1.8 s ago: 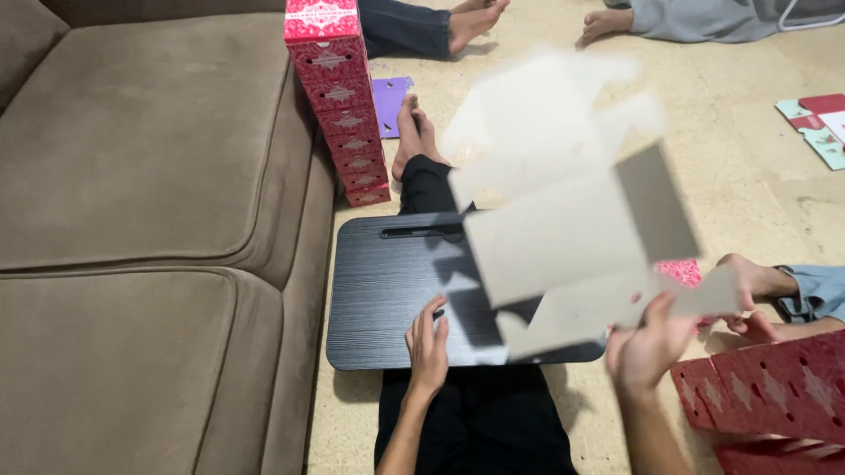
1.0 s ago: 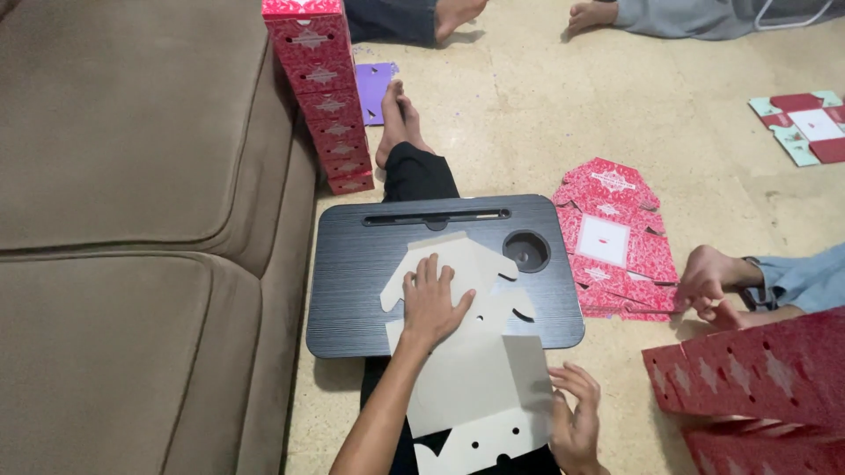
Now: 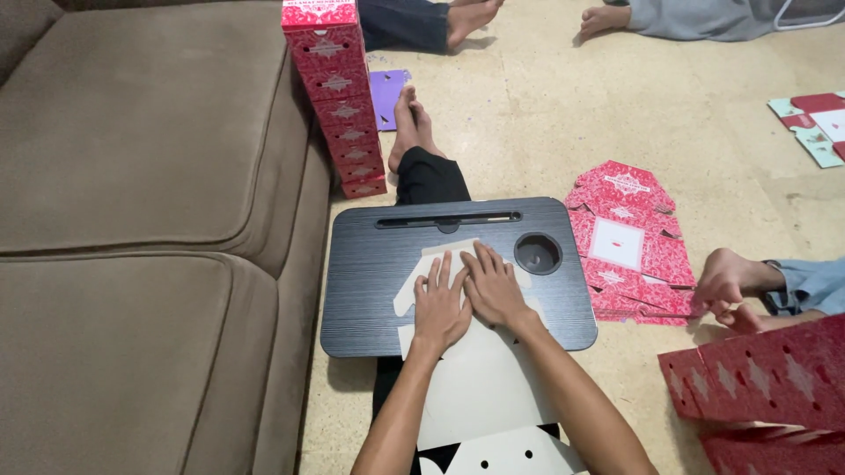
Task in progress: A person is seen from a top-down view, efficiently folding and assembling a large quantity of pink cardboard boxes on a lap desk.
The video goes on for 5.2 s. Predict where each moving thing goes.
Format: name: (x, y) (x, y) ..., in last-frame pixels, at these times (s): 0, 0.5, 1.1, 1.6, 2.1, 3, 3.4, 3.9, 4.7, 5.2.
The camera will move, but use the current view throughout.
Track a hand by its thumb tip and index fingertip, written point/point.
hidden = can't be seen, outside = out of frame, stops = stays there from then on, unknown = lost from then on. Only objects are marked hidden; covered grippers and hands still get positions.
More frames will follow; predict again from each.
left hand: (469, 300)/(470, 269) (472, 296)/(469, 269) (472, 293)/(465, 262) (472, 289)/(462, 260) (481, 291)/(463, 261) (481, 289)/(463, 259) (480, 288)/(463, 260) (456, 281)/(450, 260) (446, 279)/(444, 260) (456, 280)/(455, 262)
right hand: (467, 277)/(461, 255) (470, 269)/(469, 236) (483, 265)/(471, 260) (458, 247)/(483, 214) (477, 236)/(495, 216) (481, 244)/(486, 223) (469, 247)/(486, 224) (480, 247)/(490, 222) stops

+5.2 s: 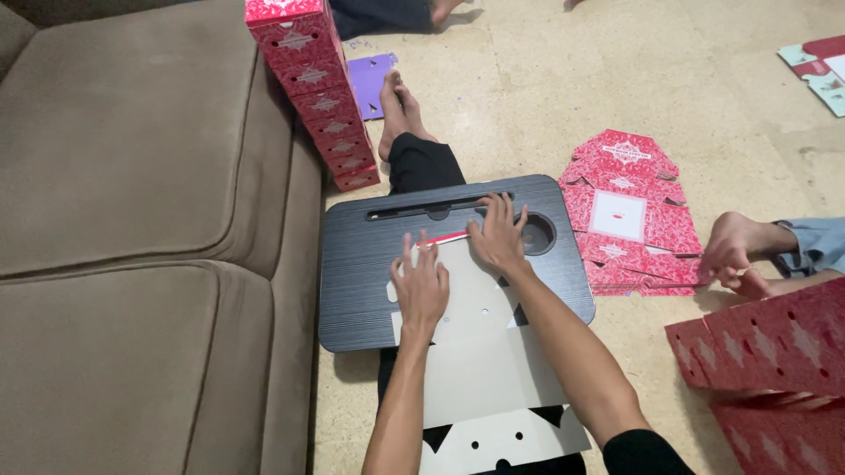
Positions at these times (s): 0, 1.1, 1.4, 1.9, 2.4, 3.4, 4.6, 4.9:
left hand: (441, 265)/(440, 247) (459, 266)/(453, 242) (474, 274)/(457, 244) (467, 278)/(470, 260) (466, 270)/(469, 254) (463, 269)/(472, 251) (458, 264)/(468, 247) (458, 264)/(468, 246)
right hand: (467, 226)/(477, 204) (458, 229)/(475, 200) (485, 247)/(476, 214) (491, 271)/(497, 246) (477, 282)/(461, 259) (477, 251)/(490, 212) (474, 278)/(483, 228) (474, 277)/(484, 230)

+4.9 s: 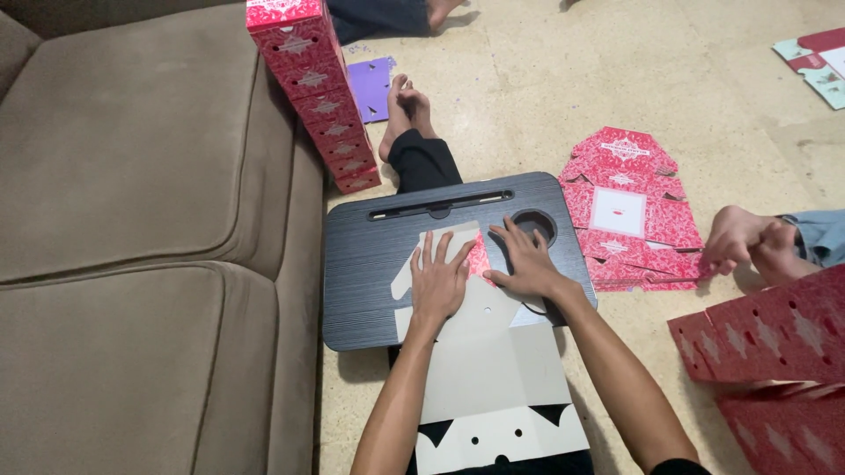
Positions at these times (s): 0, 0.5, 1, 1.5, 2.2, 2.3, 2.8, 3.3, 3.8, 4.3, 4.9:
right hand: (481, 274)/(490, 227) (482, 273)/(491, 229) (485, 275)/(489, 230) (494, 282)/(490, 235) (494, 280)/(489, 236) (494, 279)/(490, 237) (487, 262)/(491, 229) (472, 233)/(500, 198) (479, 256)/(482, 219) (477, 248)/(489, 225) (475, 244)/(485, 212)

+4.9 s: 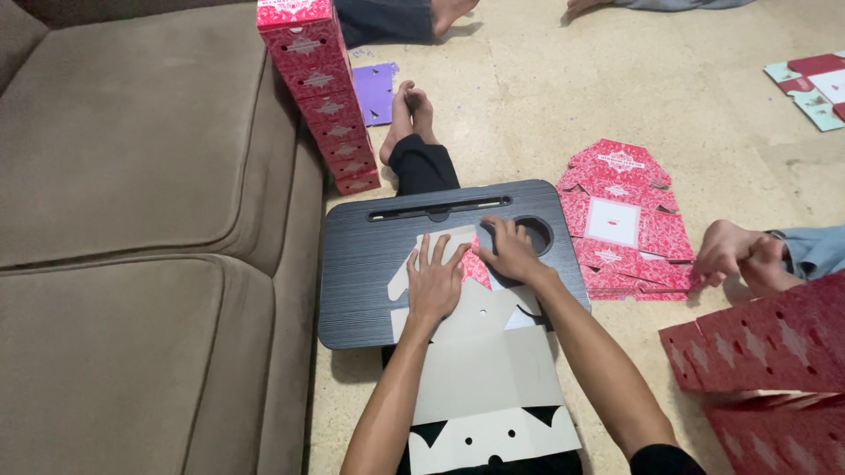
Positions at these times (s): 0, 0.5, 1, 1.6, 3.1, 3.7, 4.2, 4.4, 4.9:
right hand: (475, 250)/(485, 219) (477, 230)/(497, 202) (478, 252)/(488, 211) (473, 254)/(481, 217) (474, 245)/(482, 222) (477, 275)/(475, 263) (471, 269)/(484, 262) (459, 258)/(469, 240) (467, 314)/(479, 294)

